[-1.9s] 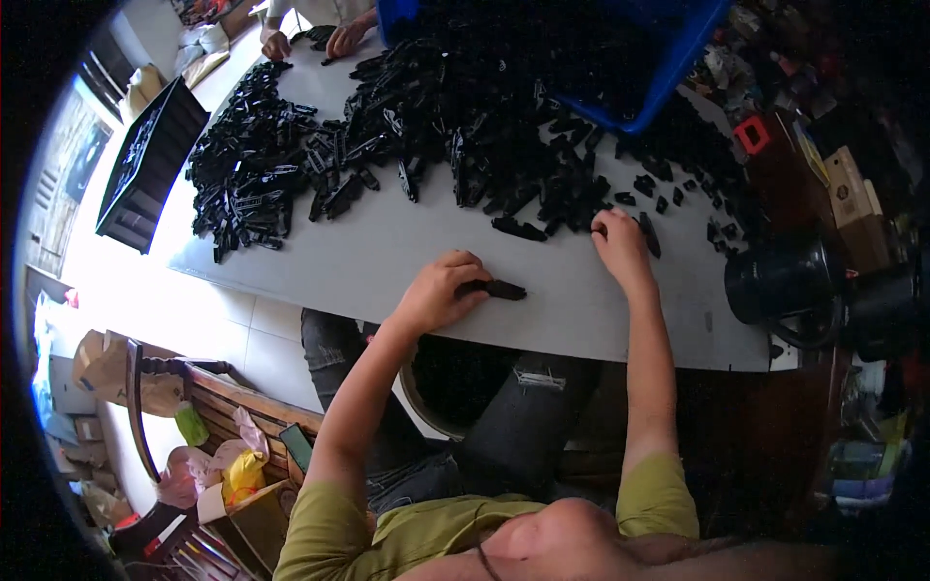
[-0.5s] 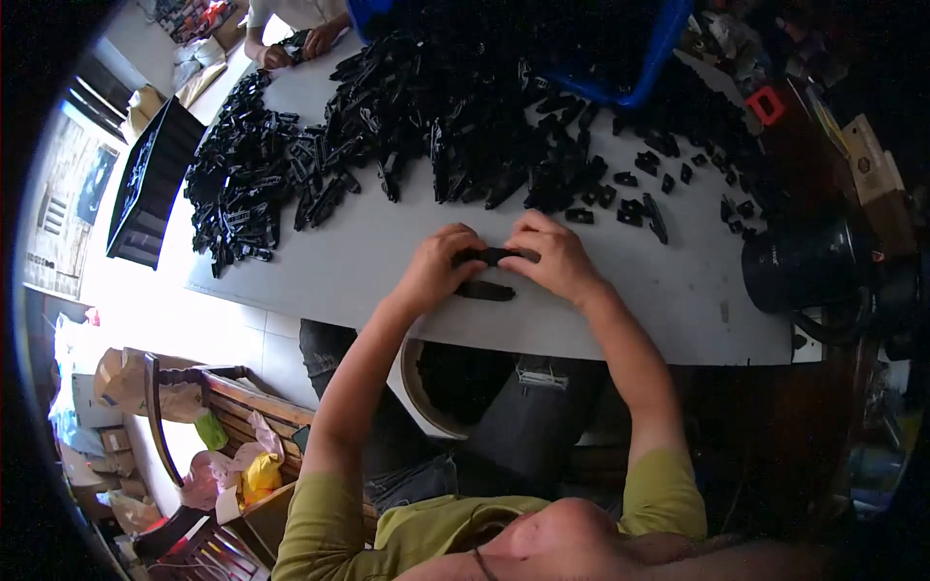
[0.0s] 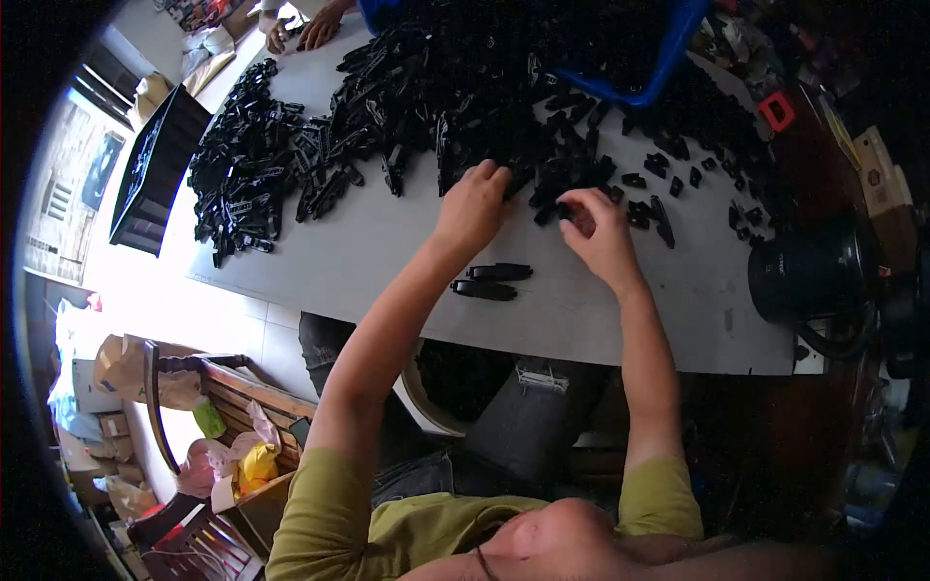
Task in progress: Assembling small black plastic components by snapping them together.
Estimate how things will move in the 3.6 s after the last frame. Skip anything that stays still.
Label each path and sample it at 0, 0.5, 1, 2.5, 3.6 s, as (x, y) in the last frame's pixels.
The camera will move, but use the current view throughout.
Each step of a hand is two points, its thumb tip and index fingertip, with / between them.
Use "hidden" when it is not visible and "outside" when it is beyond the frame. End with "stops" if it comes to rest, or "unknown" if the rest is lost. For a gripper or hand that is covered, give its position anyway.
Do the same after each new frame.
long black plastic part: (514, 182) (505, 235) (506, 239) (474, 332) (474, 332)
long black plastic part: hidden hidden hidden (503, 187) (496, 323)
left hand: (508, 202)/(506, 181) (493, 252)/(501, 233) (493, 251)/(496, 233) (492, 204)/(492, 184) (510, 241)/(510, 223)
right hand: (565, 223)/(567, 205) (532, 241)/(538, 220) (523, 252)/(523, 230) (613, 206)/(620, 192) (561, 222)/(565, 208)

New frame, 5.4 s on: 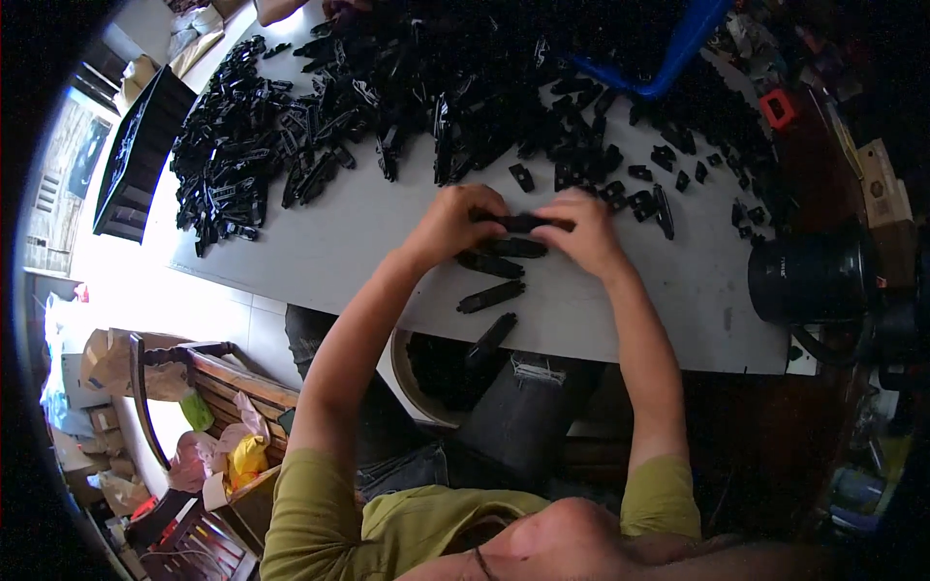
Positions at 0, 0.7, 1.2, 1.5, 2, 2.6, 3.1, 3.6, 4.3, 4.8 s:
long black plastic part: (516, 222) (487, 296) stops
long black plastic part: hidden (431, 173) (450, 205) (486, 239) (489, 248) (495, 277) stops
long black plastic part: hidden hidden (498, 206) (498, 206) (498, 206) (506, 222) (507, 231) (522, 258) stops
long black plastic part: hidden hidden hidden hidden hidden hidden hidden hidden (516, 213) (532, 241)
left hand: (496, 234)/(500, 216) (446, 181)/(430, 159) (441, 222)/(451, 203) (473, 251)/(479, 228) (477, 252)/(479, 234) (500, 231)/(503, 209) (485, 243)/(488, 224) (493, 185)/(514, 172) (493, 213)/(494, 194) (498, 215)/(497, 197)
right hand: (533, 236)/(536, 214) (525, 208)/(517, 183) (528, 209)/(527, 198) (503, 252)/(504, 226) (510, 255)/(505, 235) (534, 213)/(533, 192) (531, 242)/(527, 219) (542, 196)/(547, 171) (543, 217)/(544, 198) (559, 189)/(570, 175)

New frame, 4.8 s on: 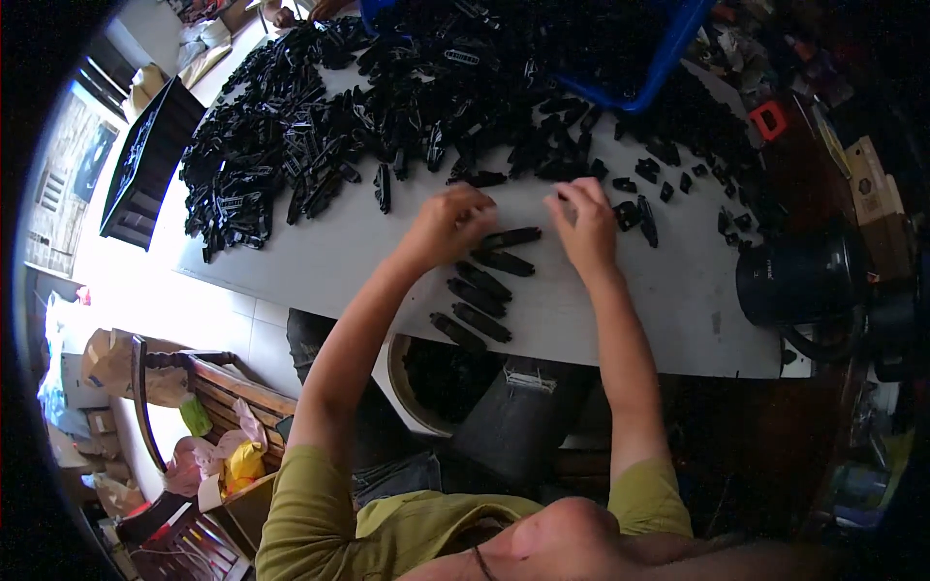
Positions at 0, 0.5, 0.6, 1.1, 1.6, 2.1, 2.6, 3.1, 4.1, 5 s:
long black plastic part: (478, 179) (490, 205) (492, 205) (505, 213) (511, 233) (511, 233) (511, 233) (483, 272) hidden hidden
long black plastic part: hidden hidden hidden (554, 174) (554, 174) (537, 193) (527, 215) (489, 261) hidden hidden
long black plastic part: (382, 187) (382, 187) (382, 187) (382, 187) (382, 187) (382, 187) (382, 187) (382, 187) (411, 217) (470, 246)
flat black plastic part: hidden hidden hidden hidden hidden (590, 188) (590, 188) (590, 188) (558, 207) (490, 260)
left hand: (489, 226)/(488, 209) (483, 219)/(494, 197) (481, 211)/(495, 190) (489, 223)/(489, 207) (504, 223)/(504, 206) (528, 212)/(539, 192) (511, 223)/(521, 209) (471, 266)/(482, 251) (413, 235)/(408, 222) (465, 262)/(467, 241)
right hand: (547, 201)/(557, 187) (556, 200)/(554, 180) (558, 196)/(554, 176) (531, 222)/(532, 202) (585, 223)/(582, 198) (580, 225)/(590, 213) (555, 229)/(558, 209) (587, 194)/(588, 174) (562, 215)/(567, 193) (541, 265)/(532, 242)

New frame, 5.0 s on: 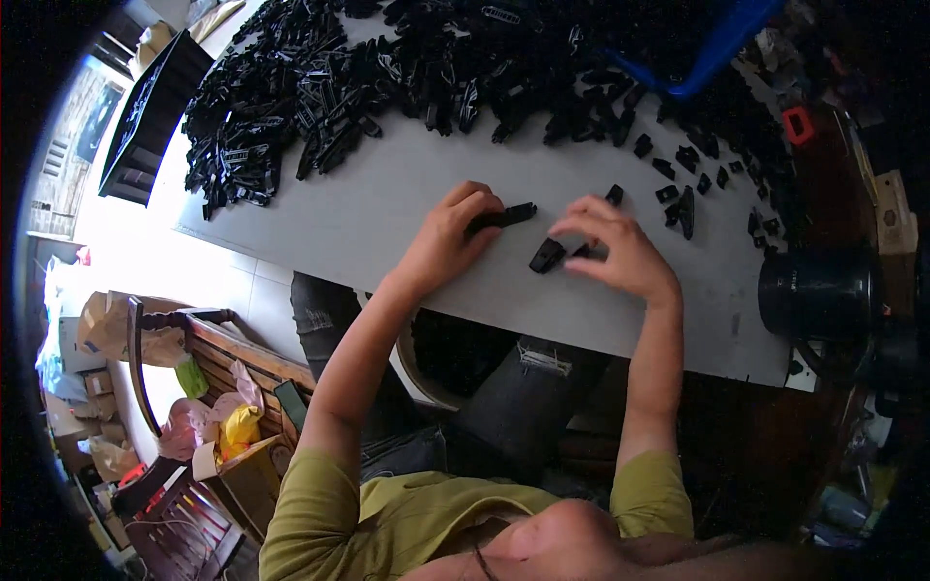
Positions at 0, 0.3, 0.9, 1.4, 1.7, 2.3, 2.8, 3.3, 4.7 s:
long black plastic part: (503, 216) (505, 216) (500, 213) (507, 230) (506, 225) (494, 250) hidden hidden hidden
flat black plastic part: (548, 254) (548, 254) (547, 222) (554, 234) (549, 233) hidden hidden hidden hidden
bunch of long black plastic parts: hidden hidden hidden hidden hidden hidden (343, 123) (421, 169) (464, 199)
small black plastic clip: hidden hidden hidden hidden hidden (596, 202) (557, 219) (561, 224) (578, 281)
left hand: (494, 233)/(499, 210) (495, 231)/(500, 207) (490, 228)/(496, 205) (498, 242)/(501, 223) (494, 238)/(500, 220) (483, 262)/(488, 242) (383, 146)/(355, 94) (439, 201)/(442, 147) (479, 287)/(481, 265)
right hand: (576, 245)/(569, 220) (579, 245)/(580, 216) (552, 234)/(551, 210) (554, 244)/(555, 223) (545, 242)/(544, 219) (585, 222)/(593, 189) (555, 230)/(554, 203) (558, 234)/(564, 208) (565, 284)/(585, 243)

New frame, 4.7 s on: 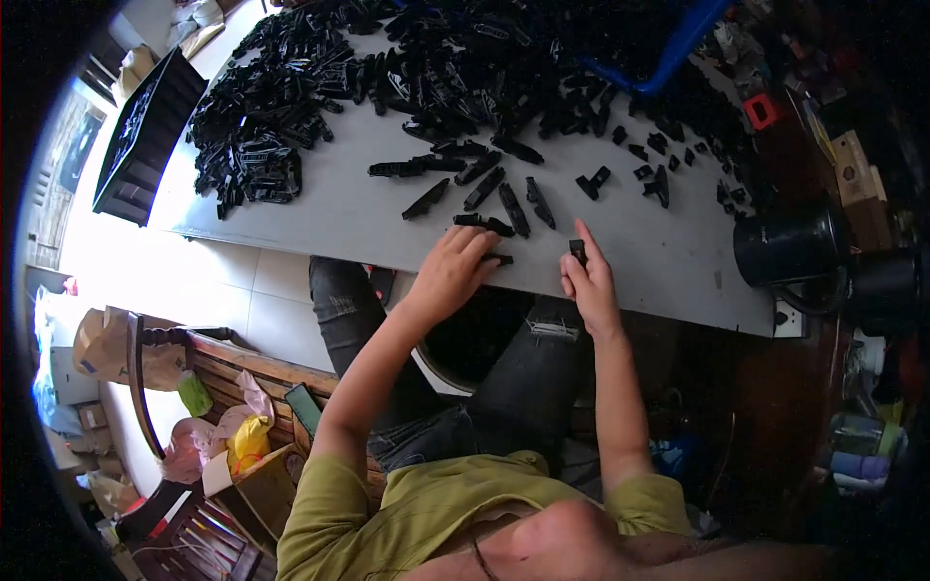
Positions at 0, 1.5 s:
small black plastic clip: (577, 251) (529, 272)
right hand: (567, 254)/(579, 220) (517, 278)/(524, 254)

